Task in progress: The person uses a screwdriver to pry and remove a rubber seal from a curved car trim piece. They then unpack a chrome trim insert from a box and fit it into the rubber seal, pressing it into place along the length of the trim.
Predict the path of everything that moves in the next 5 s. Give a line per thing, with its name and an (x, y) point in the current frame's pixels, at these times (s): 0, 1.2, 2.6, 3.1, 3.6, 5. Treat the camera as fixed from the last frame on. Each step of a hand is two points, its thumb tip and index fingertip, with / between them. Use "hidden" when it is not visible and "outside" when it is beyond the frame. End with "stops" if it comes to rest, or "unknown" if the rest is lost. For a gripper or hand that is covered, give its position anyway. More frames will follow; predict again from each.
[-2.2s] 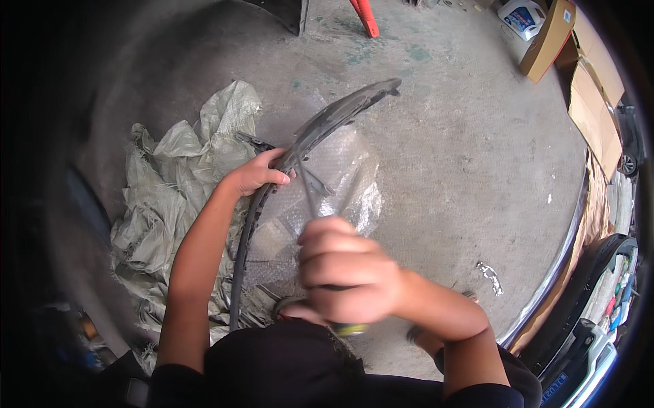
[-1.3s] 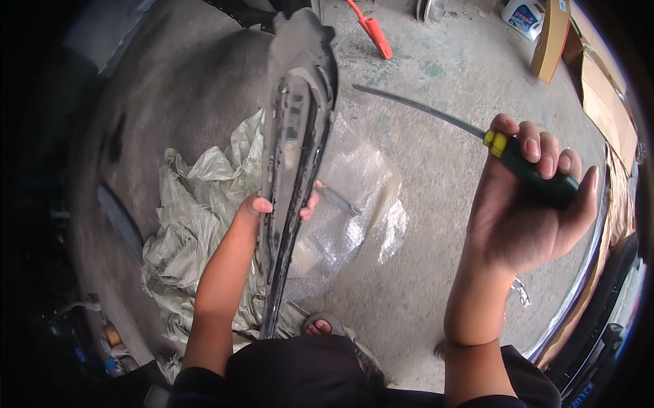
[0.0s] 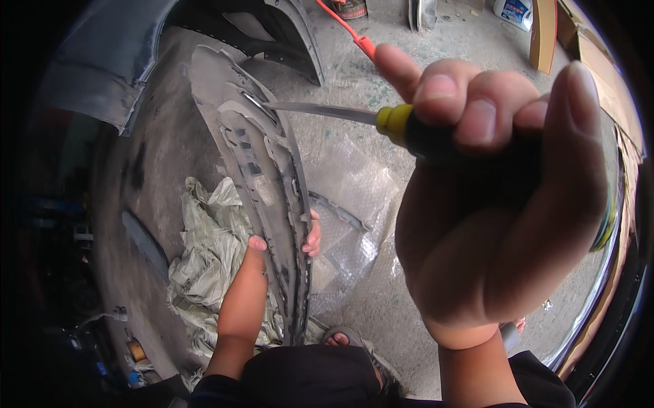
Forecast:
curved dark grey car trim piece: (279, 212) (311, 218) (292, 218) (300, 215) (292, 218) (295, 223)
green and yellow handled screwdriver: (393, 122) (530, 187) (471, 236) (451, 270) (443, 269) (450, 246)
left hand: (259, 249)/(319, 211) (290, 263)/(339, 222) (272, 259)/(325, 213) (278, 254)/(328, 214) (269, 256)/(324, 215) (287, 251)/(316, 219)
right hand: (610, 140)/(541, 125) (545, 229)/(523, 183) (475, 286)/(467, 226) (465, 309)/(451, 260) (449, 307)/(435, 253) (455, 274)/(445, 236)

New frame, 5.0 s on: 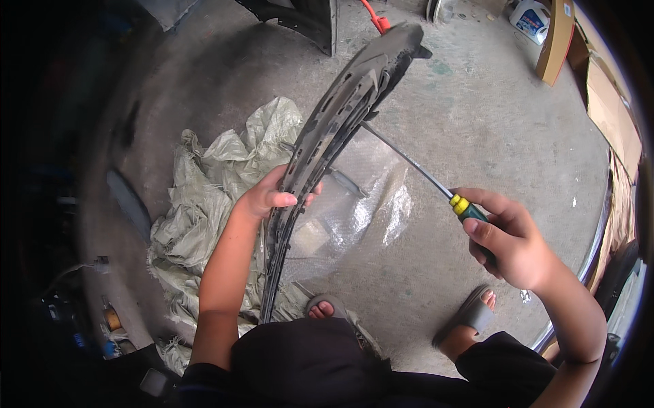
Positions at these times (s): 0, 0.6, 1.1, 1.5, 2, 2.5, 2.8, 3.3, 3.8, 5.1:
curved dark grey car trim piece: (301, 175) (320, 178) (329, 182) (332, 182) (322, 178) (316, 179) (314, 178) (314, 175) (313, 173) (306, 172)
green and yellow handled screwdriver: (459, 203) (455, 179) (439, 169) (427, 166) (414, 165) (393, 161) hidden hidden hidden (414, 164)
left hand: (293, 201)/(321, 175) (323, 198)/(326, 169) (332, 199)/(333, 174) (332, 199)/(330, 175) (317, 198)/(315, 178) (314, 196)/(316, 180) (311, 194)/(314, 180) (312, 193)/(315, 179) (310, 191)/(314, 181) (301, 191)/(314, 178)
right hand: (465, 227)/(453, 195) (477, 205)/(455, 176) (456, 185)/(439, 166) (448, 186)/(445, 186) (438, 188)/(433, 180) (431, 183)/(428, 174) (426, 192)/(424, 185) (421, 195)/(420, 183) (416, 198)/(417, 181) (427, 189)/(433, 173)

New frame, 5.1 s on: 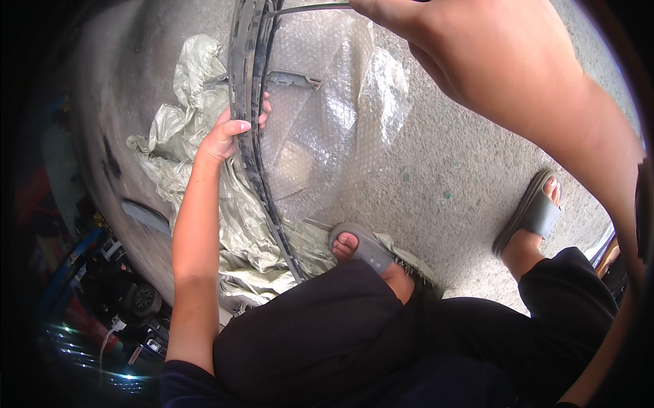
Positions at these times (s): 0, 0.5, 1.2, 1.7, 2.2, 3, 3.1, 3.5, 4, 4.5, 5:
curved dark grey car trim piece: (246, 97) (247, 96) (294, 93) (319, 84) (327, 85) (324, 86) (327, 85) stops
green and yellow handled screwdriver: (347, 6) (371, 13) outside outside outside (474, 30) (461, 6) outside (415, 14) (444, 73) (437, 69)
left hand: (246, 125)/(267, 95) (248, 123)/(267, 95) (312, 114)/(282, 90) (332, 108)/(298, 90) (341, 111)/(308, 93) (337, 112)/(307, 93) (339, 112)/(309, 94) (346, 109)/(311, 89) (348, 108)/(311, 88) (345, 107)/(312, 88) (342, 106)/(313, 87)
right hand: (397, 39)/(402, 10) (411, 31)/(414, 16) unknown

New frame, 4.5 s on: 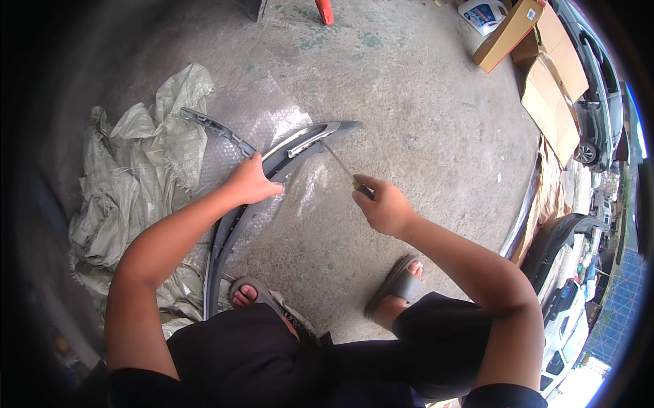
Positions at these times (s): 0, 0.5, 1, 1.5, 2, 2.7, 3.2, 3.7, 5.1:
curved dark grey car trim piece: (273, 163) (272, 166) (253, 162) (222, 150) (203, 148) (180, 163) (164, 158) (186, 149) (185, 154)
green and yellow handled screwdriver: (356, 183) (353, 180) (379, 190) (365, 141) (338, 142) (347, 154) (232, 156) (336, 145) (295, 194)
left hand: (278, 187)/(257, 163) (275, 185)/(257, 163) (251, 182)/(254, 160) (209, 176)/(237, 157) (185, 176)/(227, 154) (147, 185)/(213, 153) (136, 183)/(197, 152) (164, 182)/(227, 153) (168, 182)/(212, 145)
right hand: (356, 194)/(357, 180) (352, 182)/(342, 181) (403, 206)/(394, 197) (383, 163)/(375, 142) (361, 168)/(351, 145) (351, 170)/(342, 167) (229, 179)/(211, 167) (359, 171)/(335, 140) (316, 231)/(299, 188)

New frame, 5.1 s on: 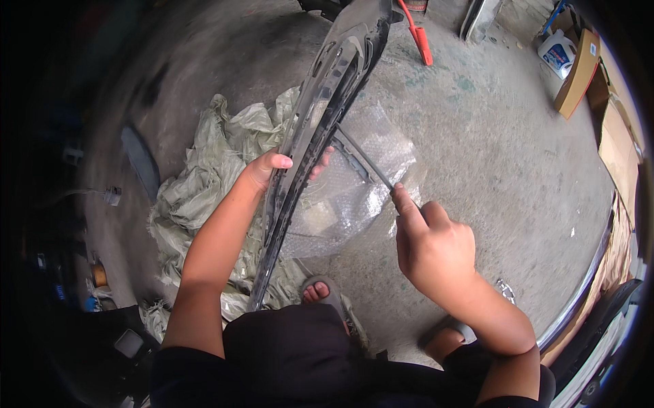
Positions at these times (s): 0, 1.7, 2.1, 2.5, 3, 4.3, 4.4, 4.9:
curved dark grey car trim piece: (307, 148) (286, 144) (291, 145) (297, 143) (284, 143) (299, 136) (301, 137) (304, 138)
green and yellow handled screwdriver: (395, 193) (355, 206) (357, 210) (365, 208) (350, 210) (356, 195) stops
left hand: (290, 163)/(329, 149) (267, 156)/(312, 141) (270, 155)/(316, 142) (282, 157)/(318, 143) (268, 152)/(307, 137) (294, 152)/(312, 138) (292, 151)/(314, 137) (292, 150)/(322, 138)
right hand: (405, 227)/(399, 188) (364, 232)/(364, 204) (365, 239)/(366, 209) (374, 231)/(373, 206) (355, 235)/(355, 209) (358, 209)/(357, 189) (358, 212)/(357, 192) (360, 222)/(359, 197)

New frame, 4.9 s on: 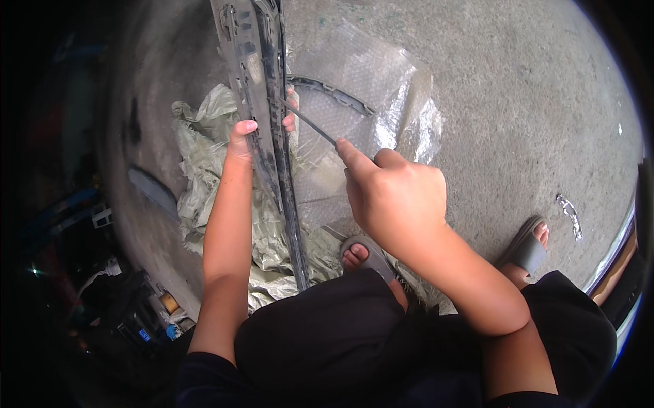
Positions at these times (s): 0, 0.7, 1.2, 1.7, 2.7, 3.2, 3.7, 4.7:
curved dark grey car trim piece: (264, 102) (267, 101) (268, 100) (325, 100) (357, 131) (375, 146) (378, 154) (385, 162)
green and yellow handled screwdriver: (338, 147) (333, 129) (369, 124) (493, 120) (450, 69) (382, 26) (380, 36) (385, 25)
left hand: (252, 124)/(289, 89) (253, 121)/(290, 90) (251, 124)/(296, 90) (346, 114)/(328, 93) (371, 112)/(357, 106) (394, 115)/(366, 108) (396, 118)/(371, 111) (406, 127)/(379, 120)
right hand: (360, 179)/(346, 148) (355, 152)/(345, 132) (386, 141)/(389, 123) (511, 127)/(521, 125) (494, 75)/(463, 64) outside/(376, 14) (400, 11)/(385, 18) (405, 7)/(380, 11)

